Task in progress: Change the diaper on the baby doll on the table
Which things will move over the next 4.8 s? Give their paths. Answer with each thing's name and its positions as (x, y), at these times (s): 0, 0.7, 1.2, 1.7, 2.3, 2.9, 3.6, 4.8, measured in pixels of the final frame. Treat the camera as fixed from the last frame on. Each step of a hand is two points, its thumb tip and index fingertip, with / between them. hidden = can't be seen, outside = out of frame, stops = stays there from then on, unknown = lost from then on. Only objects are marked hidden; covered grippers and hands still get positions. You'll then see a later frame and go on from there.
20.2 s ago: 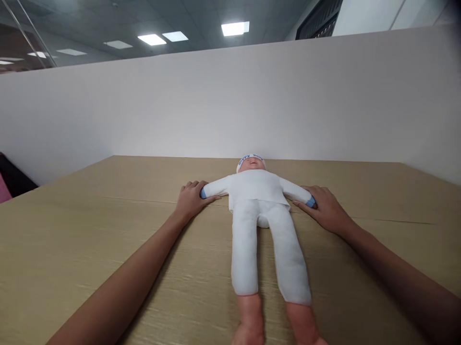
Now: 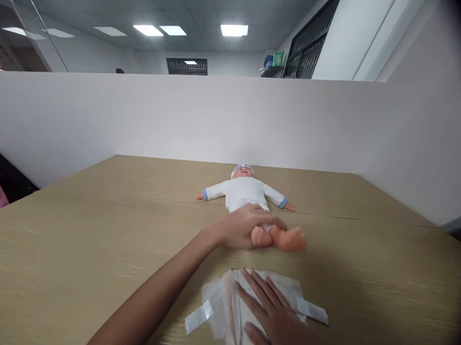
baby doll in white outfit: (247, 199) (247, 189) (244, 185) (243, 184) (247, 193) (245, 201) (245, 202) (244, 222)
white disposable diaper: (252, 309) (249, 261) (243, 234) (244, 234) (249, 239) (249, 239) (249, 240) (247, 232)
left hand: (270, 243)/(285, 236) (267, 192)/(268, 181) (263, 187)/(268, 178) (262, 188)/(267, 178) (259, 227)/(268, 210) (213, 250)/(240, 247) (236, 261)/(239, 248) (237, 205)/(234, 205)
right hand: (244, 321)/(236, 286) (237, 227)/(232, 215) (258, 187)/(247, 183) (246, 220)/(239, 216) unknown

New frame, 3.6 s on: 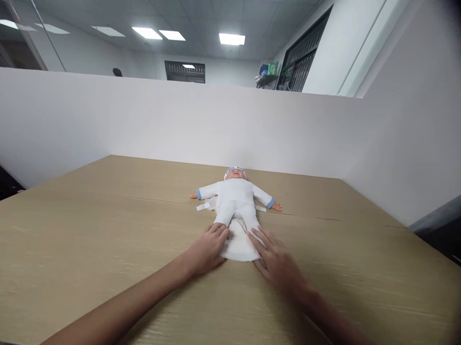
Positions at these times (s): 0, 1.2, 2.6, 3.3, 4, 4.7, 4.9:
baby doll in white outfit: (236, 203) (236, 221) stops
left hand: (226, 258)/(229, 245) (228, 205)/(226, 206) (258, 235)/(258, 210) (251, 219)/(249, 199) (204, 228)/(197, 232) (225, 206)/(222, 207) (226, 209)/(222, 213)
right hand: (256, 256)/(246, 236) (255, 215)/(250, 217) (250, 214)/(257, 222) (255, 239)/(249, 218) (227, 217)/(233, 218) (226, 210)/(233, 220) (229, 210)/(233, 215)

